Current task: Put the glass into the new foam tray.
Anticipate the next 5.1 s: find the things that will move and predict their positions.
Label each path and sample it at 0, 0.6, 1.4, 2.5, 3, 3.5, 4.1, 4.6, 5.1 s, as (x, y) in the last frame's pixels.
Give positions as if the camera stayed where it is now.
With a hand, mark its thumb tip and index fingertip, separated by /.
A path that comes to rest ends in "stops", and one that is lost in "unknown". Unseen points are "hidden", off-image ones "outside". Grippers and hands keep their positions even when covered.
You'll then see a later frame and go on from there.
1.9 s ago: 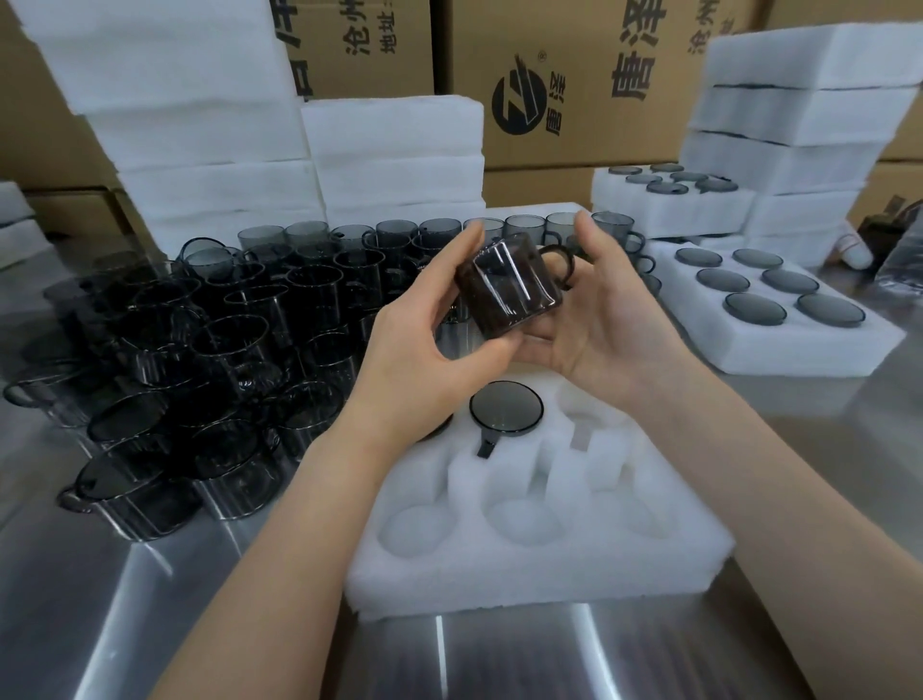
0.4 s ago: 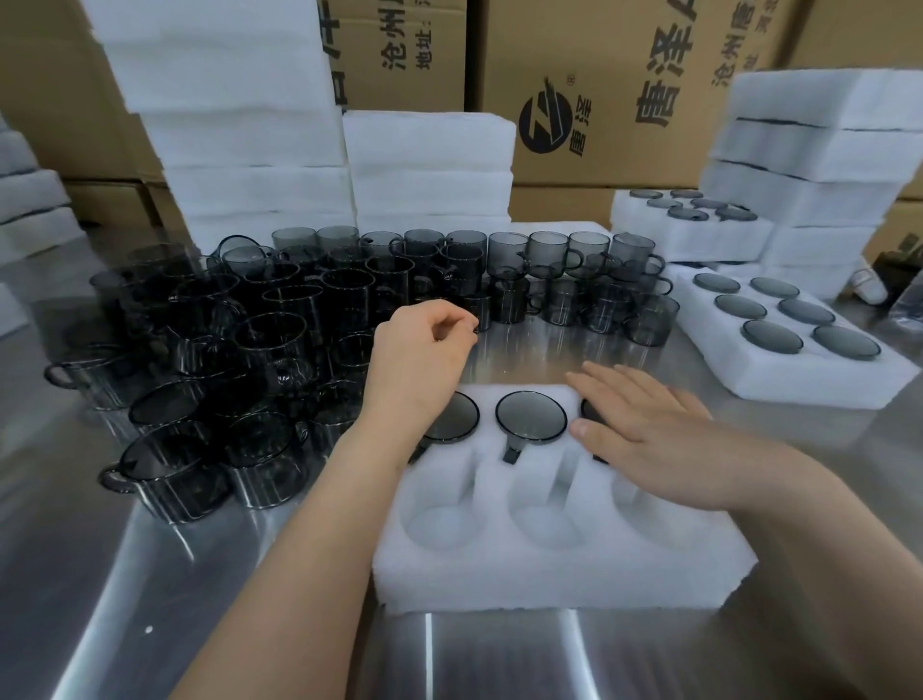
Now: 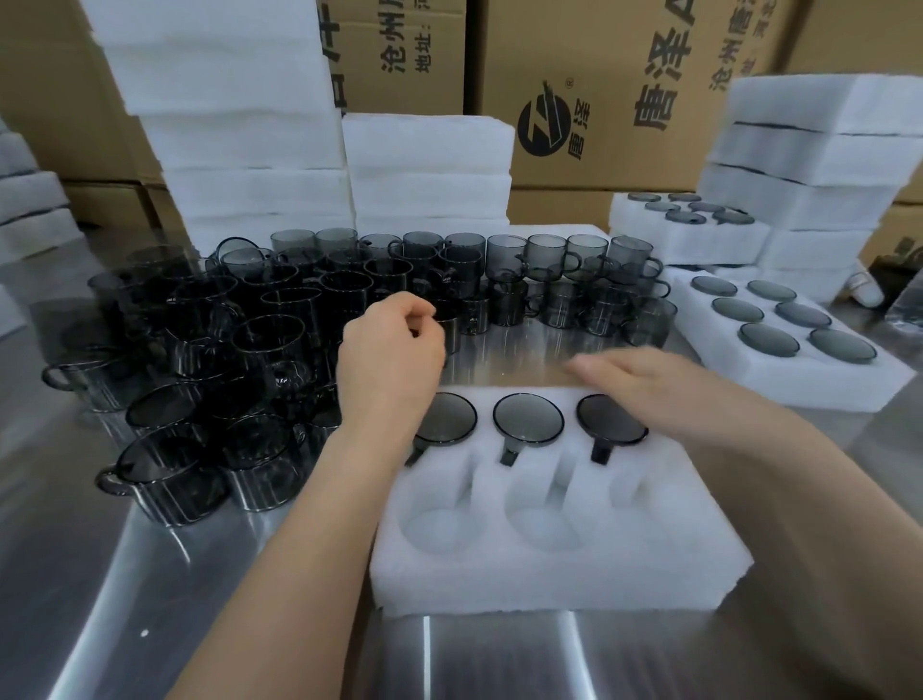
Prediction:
smoky glass mug: hidden hidden (480, 325) (535, 342) (518, 319) (539, 346) (512, 312) (520, 338) (525, 333)
left hand: (420, 315)/(439, 304) (372, 359)/(395, 333) (482, 324)/(496, 296) (541, 391)/(531, 307) (522, 369)/(503, 291) (537, 391)/(533, 303) (526, 350)/(502, 276) (522, 386)/(530, 292) (532, 386)/(527, 294)
right hand: (569, 352)/(554, 366) (557, 342)/(541, 356) (529, 274)/(511, 250) (501, 331)/(530, 316) (528, 341)/(506, 287) (532, 298)/(552, 319) (547, 292)/(511, 276) (510, 346)/(542, 310) (553, 303)/(530, 297)

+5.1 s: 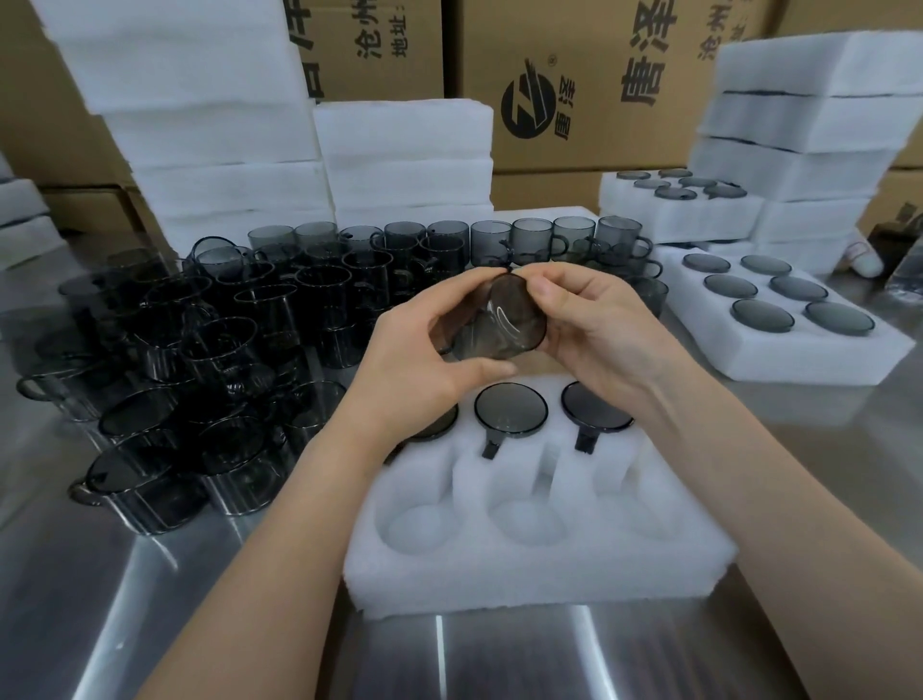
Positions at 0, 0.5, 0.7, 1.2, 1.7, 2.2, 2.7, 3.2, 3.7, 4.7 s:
smoky glass mug: (498, 319) (494, 323) (503, 329) (488, 318) (483, 314) (477, 306) (471, 306) (487, 299) (511, 295) (517, 297)
left hand: (513, 375)/(503, 279) (518, 375)/(509, 281) (523, 379)/(524, 272) (487, 347)/(502, 266) (526, 348)/(492, 265) (498, 342)/(496, 262) (482, 329)/(482, 263) (530, 341)/(473, 239) (538, 340)/(512, 253) (528, 347)/(506, 259)
right hand: (529, 287)/(505, 282) (500, 313)/(520, 298) (519, 273)/(539, 299) (516, 281)/(496, 296) (516, 288)/(503, 302) (524, 266)/(534, 317) (528, 273)/(518, 315) (512, 275)/(468, 258) (544, 246)/(502, 245) (553, 242)/(497, 268)

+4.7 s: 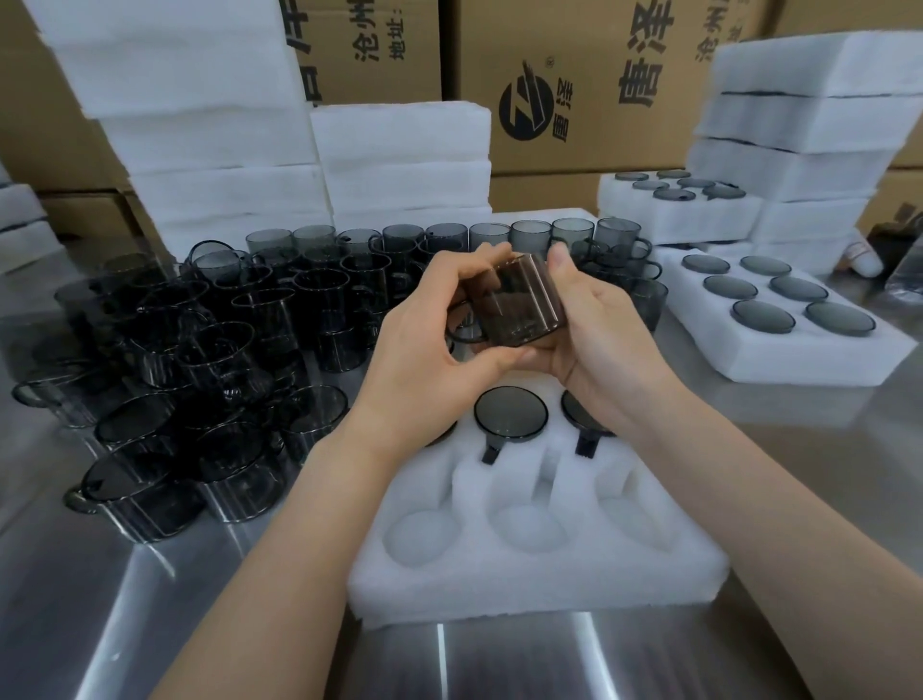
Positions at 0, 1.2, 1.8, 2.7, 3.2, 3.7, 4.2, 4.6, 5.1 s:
smoky glass mug: (516, 300) (501, 304) (516, 318) (495, 311) (485, 317) (489, 325) (429, 486) (423, 493) (414, 515)
left hand: (528, 350)/(505, 262) (533, 367)/(504, 251) (505, 369)/(522, 233) (494, 351)/(499, 248) (445, 363)/(496, 252) (430, 326)/(447, 248) (401, 317)/(434, 278) (410, 325)/(445, 292) (409, 328)/(448, 296)
right hand: (552, 244)/(496, 271) (515, 264)/(477, 284) (532, 259)/(517, 283) (518, 276)/(526, 290) (501, 303)/(500, 246) (464, 311)/(457, 255) (457, 505)/(359, 448) (443, 513)/(341, 463) (392, 555)/(342, 506)

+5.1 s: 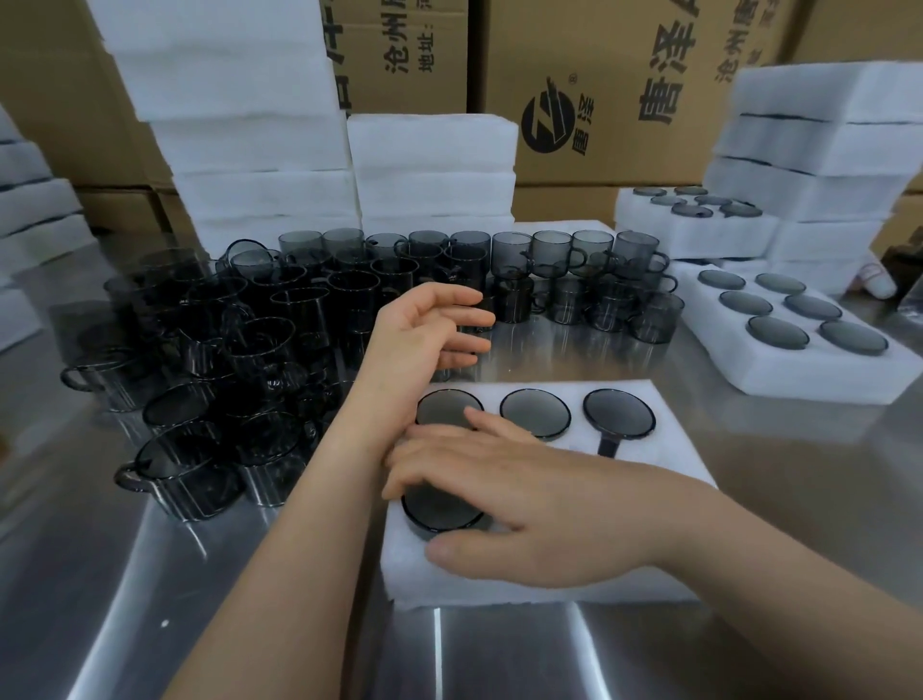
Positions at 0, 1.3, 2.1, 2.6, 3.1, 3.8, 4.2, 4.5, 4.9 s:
smoky glass mug: hidden (443, 346) (504, 311) (524, 342) (501, 313) (529, 340) (490, 309) (495, 310) (499, 315)
left hand: (439, 329)/(478, 300) (409, 314)/(416, 285) (535, 359)/(513, 284) (535, 386)/(530, 304) (514, 364)/(503, 293) (548, 383)/(532, 307) (530, 342)/(497, 287) (523, 347)/(497, 254) (518, 325)/(492, 276)
right hand: (428, 539)/(381, 492) (452, 337)/(455, 338) (512, 336)/(503, 279) (503, 311)/(539, 318) (535, 327)/(502, 292) (533, 279)/(555, 316) (525, 303)/(525, 344) (533, 302)/(544, 345) (541, 304)/(515, 311)

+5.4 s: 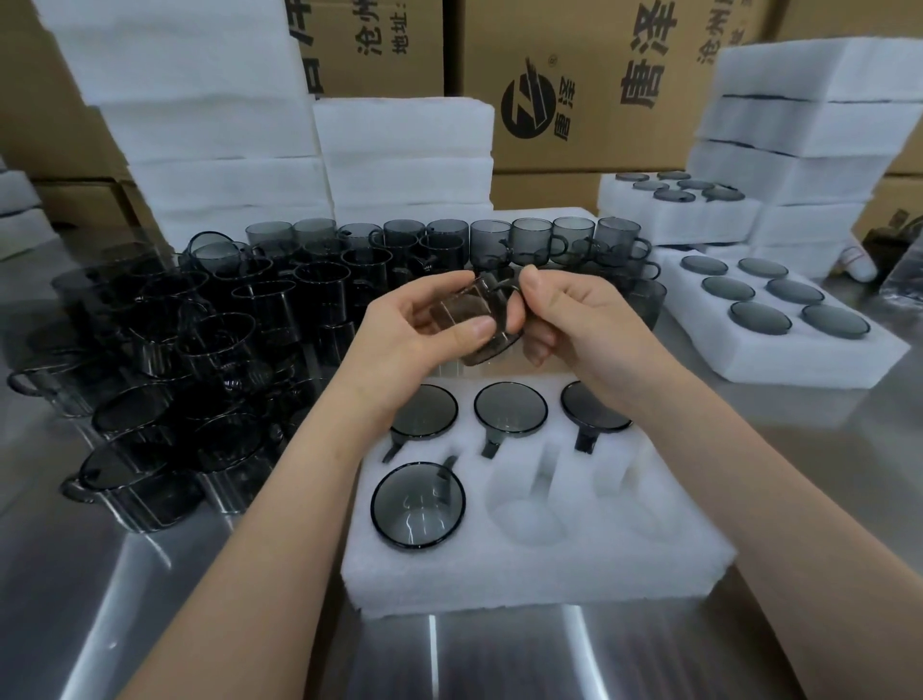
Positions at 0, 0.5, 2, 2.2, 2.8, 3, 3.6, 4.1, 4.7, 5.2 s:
smoky glass mug: (475, 320) (469, 305) (493, 305) (507, 318) (489, 312) (500, 316) (508, 307) (498, 322) (508, 317) (504, 335)
left hand: (495, 332)/(477, 279) (499, 347)/(483, 258) (518, 349)/(522, 271) (522, 363)/(520, 274) (526, 351)/(510, 254) (505, 361)/(518, 274) (525, 354)/(504, 244) (524, 357)/(500, 241) (543, 372)/(512, 221) (523, 371)/(498, 232)
right hand: (519, 269)/(507, 326) (502, 298)/(504, 348) (509, 311)/(512, 278) (515, 269)/(540, 291) (485, 312)/(474, 266) (460, 328)/(470, 262) (526, 245)/(473, 272) (511, 267)/(476, 305) (516, 267)/(467, 286) (497, 279)/(505, 282)

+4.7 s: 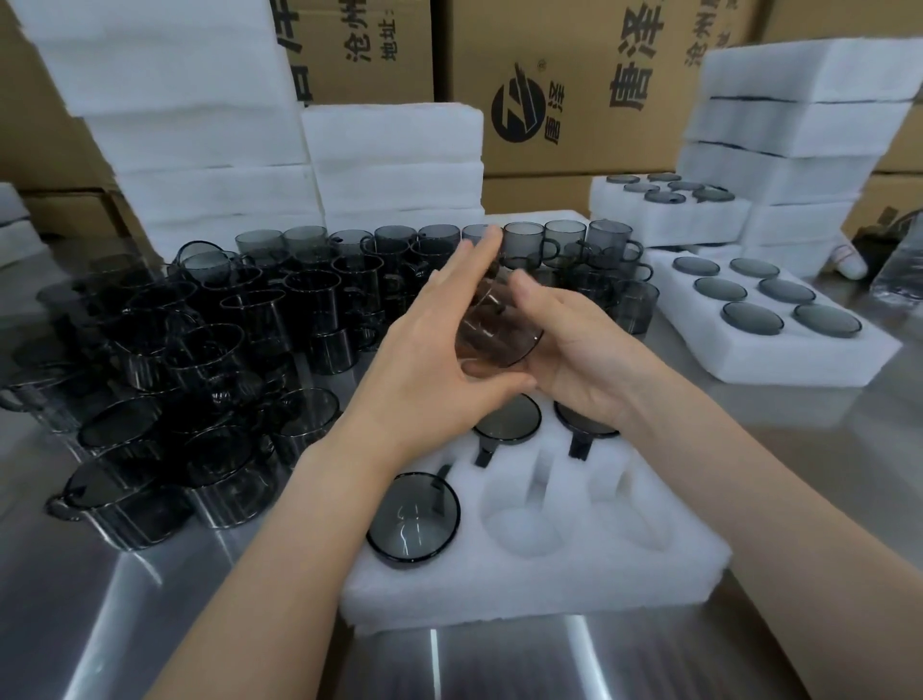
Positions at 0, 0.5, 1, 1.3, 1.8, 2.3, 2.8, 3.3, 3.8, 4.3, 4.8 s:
smoky glass mug: (499, 323) (495, 341) (482, 311) (484, 312) (487, 326) (494, 315) (510, 327) (533, 475) (528, 503) stops
left hand: (536, 379)/(500, 227) (515, 378)/(488, 238) (485, 342)/(474, 244) (514, 345)/(482, 247) (506, 360)/(493, 264) (519, 363)/(473, 233) (505, 343)/(491, 251) (462, 311)/(483, 283) (459, 323)/(484, 304) (471, 346)/(495, 348) (468, 351)/(485, 368)
right hand: (505, 273)/(457, 292) (487, 286)/(495, 288) (484, 290)/(491, 264) (481, 303)/(493, 267) (501, 283)/(496, 281) (510, 300)/(493, 256) (517, 291)/(481, 296) (553, 512)/(488, 416) (520, 545)/(455, 455) (558, 302)/(520, 317) (594, 303)/(585, 310)

